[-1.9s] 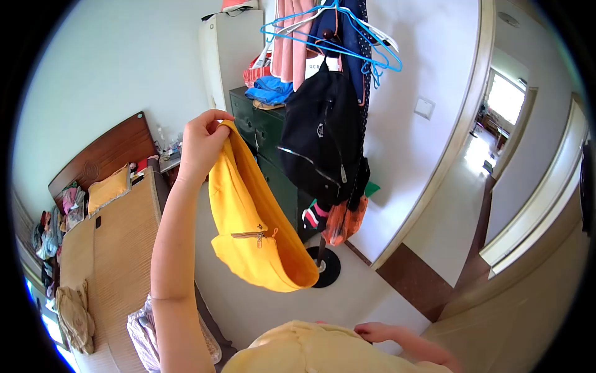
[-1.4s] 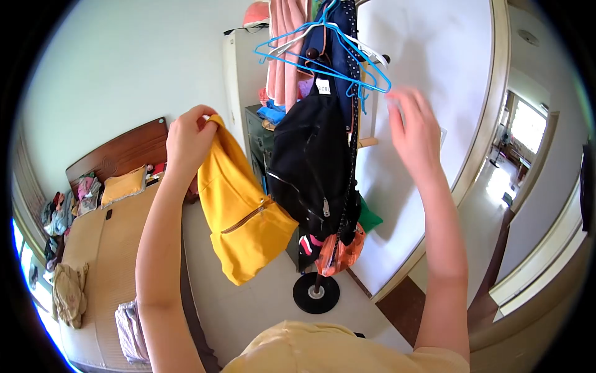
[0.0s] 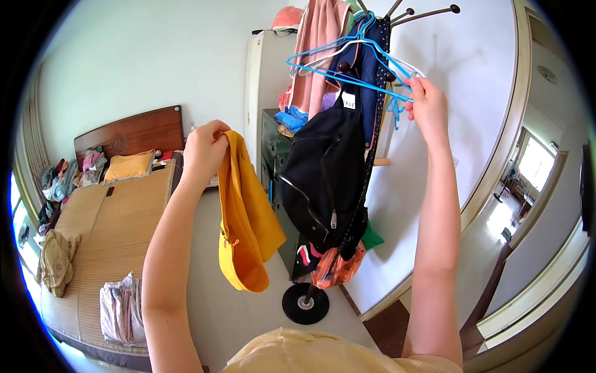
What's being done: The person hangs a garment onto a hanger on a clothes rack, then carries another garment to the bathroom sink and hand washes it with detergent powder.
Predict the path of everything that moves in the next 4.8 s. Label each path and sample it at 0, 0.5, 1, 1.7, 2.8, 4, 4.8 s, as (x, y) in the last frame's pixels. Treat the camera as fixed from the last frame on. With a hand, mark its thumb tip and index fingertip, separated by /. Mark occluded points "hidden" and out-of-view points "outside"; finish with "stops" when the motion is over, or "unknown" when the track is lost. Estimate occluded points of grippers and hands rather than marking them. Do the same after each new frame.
yellow shorts: (247, 214) (258, 223) (253, 214) (244, 222) (135, 269) (69, 329) hidden
blue clothes hanger: (357, 60) (370, 36) (384, 45) (343, 40) (193, 213) (71, 303) hidden
left hand: (222, 136)/(225, 133) (230, 136)/(234, 134) (215, 132)/(217, 128) (215, 143)/(217, 142) (110, 207)/(108, 200) (49, 281)/(47, 296) unknown
right hand: (414, 79)/(405, 86) (421, 79)/(413, 81) (423, 96)/(418, 95) (397, 95)/(398, 90) (264, 238)/(258, 233) (125, 342)/(113, 323) (106, 356)/(103, 356)

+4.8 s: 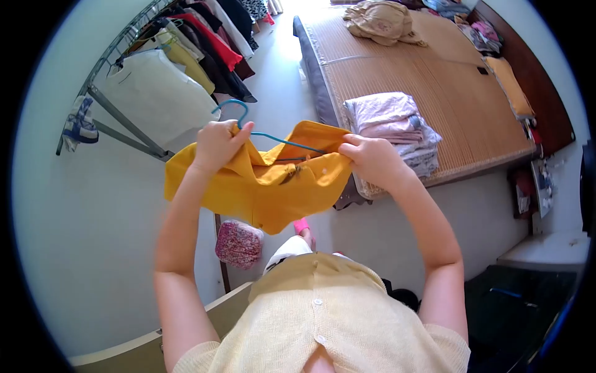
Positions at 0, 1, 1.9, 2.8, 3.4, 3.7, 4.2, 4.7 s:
yellow shorts: (265, 182) (224, 33) (231, 17) (167, 51) (146, 85) (139, 77) (143, 81) (154, 89)
blue clothes hanger: (256, 145) (200, 17) (197, 11) (139, 47) (118, 68) stops
left hand: (253, 125)/(233, 138) (182, 46)/(182, 50) (175, 37)/(178, 39) (129, 69)/(128, 69) (146, 91)/(133, 94) (154, 80)/(146, 73) (172, 82)/(168, 72) (145, 58)/(142, 52)
right hand: (351, 160)/(348, 153) outside outside (160, 16)/(161, 15) (153, 58)/(152, 53) (164, 57)/(159, 47) (179, 59)/(175, 53) (162, 56)/(162, 52)

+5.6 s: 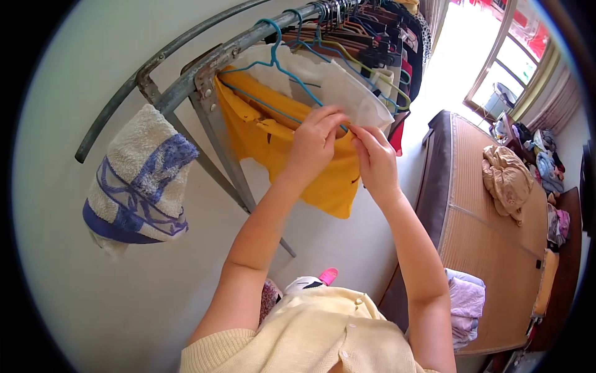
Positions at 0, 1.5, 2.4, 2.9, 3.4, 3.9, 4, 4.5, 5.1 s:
yellow shorts: (284, 149) (315, 161) stops
blue clothes hanger: (277, 89) (294, 94) hidden hidden hidden hidden hidden hidden hidden
left hand: (333, 124)/(342, 117) (359, 184)/(367, 168) outside unknown
right hand: (358, 141)/(354, 127) (403, 182)/(399, 181) outside unknown

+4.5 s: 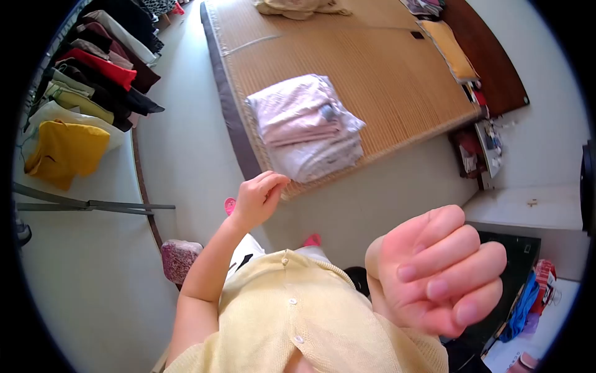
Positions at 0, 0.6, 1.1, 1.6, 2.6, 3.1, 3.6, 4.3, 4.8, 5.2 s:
left hand: (278, 186)/(286, 182) (144, 89)/(147, 85) outside outside outside outside outside outside outside outside
right hand: (450, 343)/(451, 312) (115, 71)/(109, 70) outside outside outside outside outside outside outside outside

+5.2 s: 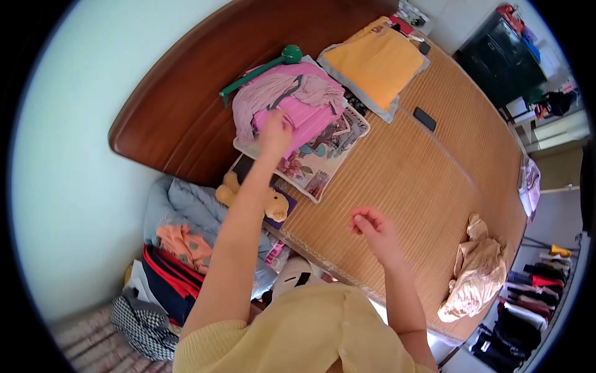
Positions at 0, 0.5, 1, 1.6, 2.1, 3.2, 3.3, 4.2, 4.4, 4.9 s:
dusty pink garment with gray trim: (279, 90) (297, 92) (391, 226) (415, 304) outside outside outside hidden hidden (515, 366)
left hand: (287, 124)/(283, 109) (276, 97)/(273, 87) (381, 268)/(391, 257) (419, 305)/(424, 294) (485, 363)/(484, 364) outside outside unknown
right hand: (357, 217)/(351, 215) (351, 209)/(345, 207) (427, 216)/(421, 196) (428, 326)/(438, 305) outside outside outside unknown

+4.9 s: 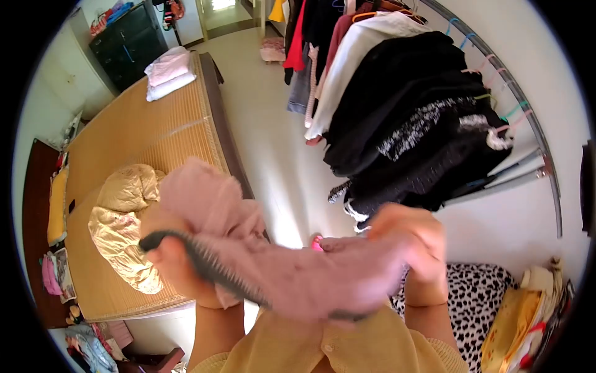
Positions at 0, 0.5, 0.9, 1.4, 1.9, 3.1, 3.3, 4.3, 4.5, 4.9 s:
dusty pink garment with gray trim: (275, 261) (257, 85) (243, 40) (226, 7) outside outside outside outside outside outside
left hand: (186, 237)/(190, 223) (226, 29)/(232, 33) (197, 28)/(202, 31) (194, 6)/(196, 8) outside outside outside outside outside outside
right hand: (399, 244)/(383, 248) (301, 122)/(294, 112) (278, 21)/(275, 24) outside outside outside outside outside outside outside

